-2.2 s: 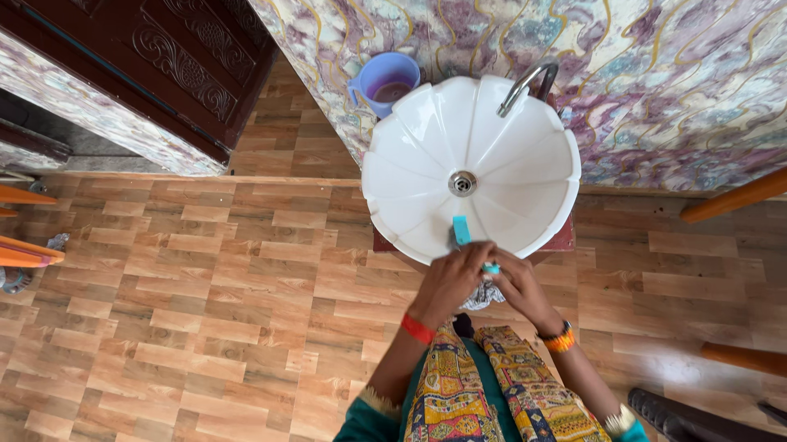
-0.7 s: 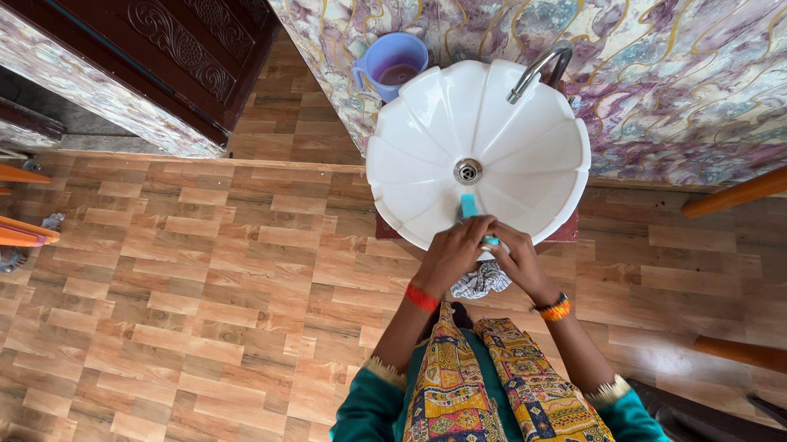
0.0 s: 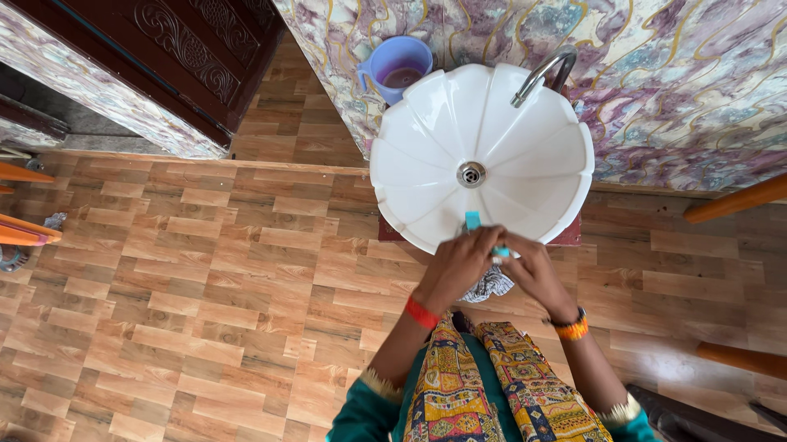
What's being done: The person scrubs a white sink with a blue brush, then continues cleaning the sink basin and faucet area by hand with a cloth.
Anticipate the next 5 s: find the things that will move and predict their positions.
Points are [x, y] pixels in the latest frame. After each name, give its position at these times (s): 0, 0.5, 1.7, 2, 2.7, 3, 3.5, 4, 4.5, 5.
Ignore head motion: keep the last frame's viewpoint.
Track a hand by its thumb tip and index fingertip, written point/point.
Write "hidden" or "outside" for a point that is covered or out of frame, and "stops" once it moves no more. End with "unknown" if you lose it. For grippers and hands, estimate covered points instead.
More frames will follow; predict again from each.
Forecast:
blue scrub brush: [473, 223] [473, 228] [467, 232] [465, 227] [470, 239] [469, 221] [465, 219] [467, 216] stops
left hand: [496, 254]/[501, 227] [489, 260]/[497, 232] [489, 270]/[490, 244] [491, 255]/[496, 232] [483, 281]/[488, 254] [486, 251]/[494, 227] [495, 247]/[497, 225] [492, 247]/[497, 223] stops
right hand: [498, 251]/[491, 241] [493, 261]/[486, 246] [488, 272]/[483, 260] [492, 258]/[484, 250] [487, 284]/[482, 268] [491, 254]/[486, 241] [497, 249]/[489, 240] stops

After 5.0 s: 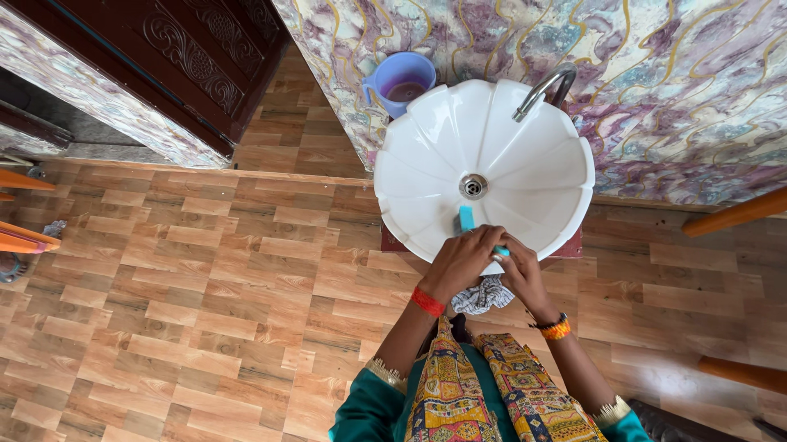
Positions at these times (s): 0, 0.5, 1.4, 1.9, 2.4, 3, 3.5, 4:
blue scrub brush: [467, 225] [460, 221] [457, 243] [455, 249] [451, 255] [428, 245] [421, 240] [424, 239]
left hand: [495, 255]/[499, 231] [493, 252]/[496, 226] [484, 267]/[493, 255] [494, 278]/[486, 263] [493, 288]/[483, 271] [457, 284]/[453, 264] [443, 274]/[443, 256] [451, 276]/[445, 256]
right hand: [499, 257]/[490, 248] [495, 248]/[486, 240] [516, 286]/[506, 262] [513, 295]/[501, 269] [511, 304]/[497, 280] [474, 297]/[462, 273] [461, 292]/[448, 269] [463, 291]/[449, 267]

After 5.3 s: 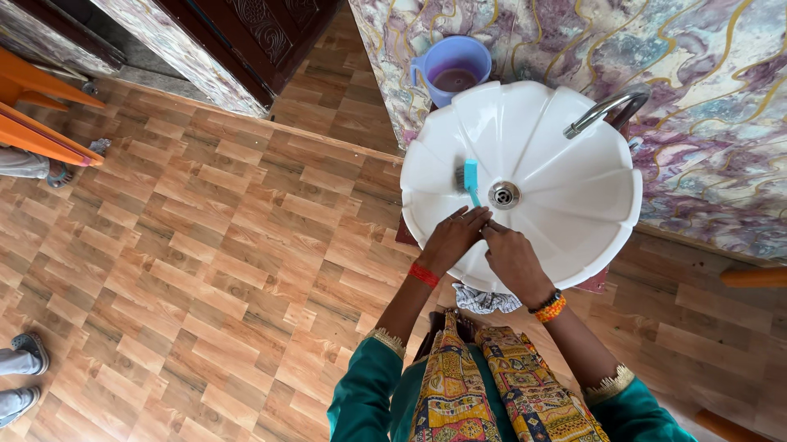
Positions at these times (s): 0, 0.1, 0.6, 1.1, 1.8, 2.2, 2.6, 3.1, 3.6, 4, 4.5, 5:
blue scrub brush: [475, 199] [481, 217] [472, 218] [445, 229] [446, 236] [445, 236] [446, 210] [457, 187] [465, 178] [474, 172] [483, 169] [484, 189]
left hand: [484, 232]/[488, 211] [494, 252]/[496, 235] [489, 252]/[490, 233] [470, 257]/[470, 247] [473, 267]/[472, 253] [463, 273]/[466, 255] [451, 244]/[460, 226] [456, 221]/[467, 204] [459, 218]/[472, 199] [468, 210]/[481, 191] [483, 207]/[493, 186] [483, 219]/[491, 204]
right hand: [491, 255]/[488, 239] [502, 270]/[496, 258] [501, 272]/[494, 257] [493, 290]/[478, 265] [500, 294]/[480, 262] [484, 302]/[472, 273] [467, 274]/[461, 250] [469, 250]/[465, 226] [471, 245]/[469, 218] [482, 233]/[479, 211] [501, 231]/[495, 203] [497, 243]/[491, 222]

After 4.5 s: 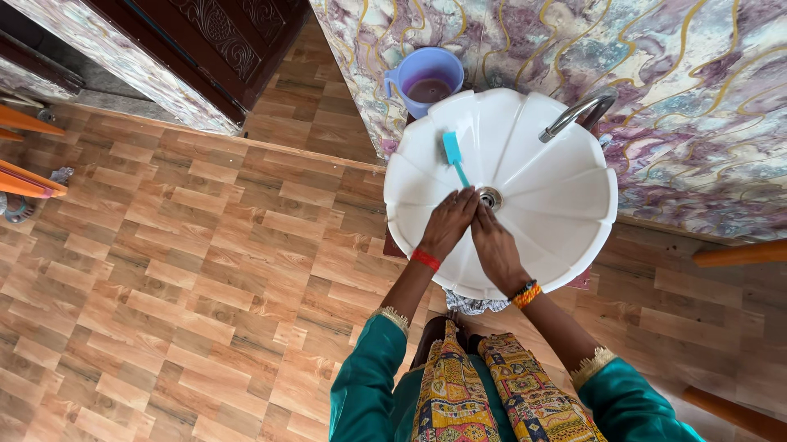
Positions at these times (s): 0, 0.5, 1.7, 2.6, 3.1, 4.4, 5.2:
blue scrub brush: [462, 176] [465, 196] [479, 257] [480, 237] [480, 228] [475, 238] [493, 249]
left hand: [467, 212]/[475, 192] [467, 224]/[474, 209] [481, 288]/[489, 272] [483, 269]/[483, 236] [487, 259]/[490, 227] [485, 274]/[502, 238] [472, 283]/[482, 249]
right hand: [486, 236]/[477, 208] [483, 248]/[475, 228] [501, 312]/[492, 298] [483, 271]/[477, 258] [479, 255]/[476, 243] [485, 267]/[480, 254] [476, 281]/[475, 269]

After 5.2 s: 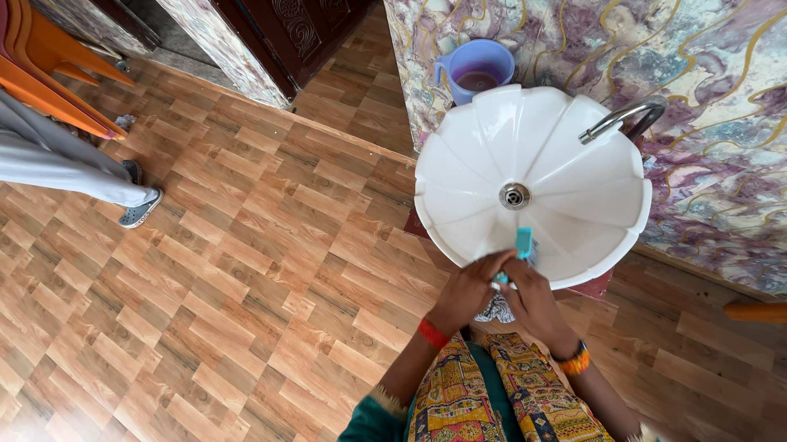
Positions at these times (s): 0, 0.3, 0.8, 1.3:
blue scrub brush: [523, 250] [519, 251] [510, 247] [507, 245]
left hand: [494, 281]/[513, 248] [499, 278]/[513, 246] [510, 264]/[525, 231] [509, 280]/[527, 247]
right hand: [499, 280]/[500, 267] [503, 281]/[503, 267] [509, 261]/[509, 253] [515, 279]/[512, 266]

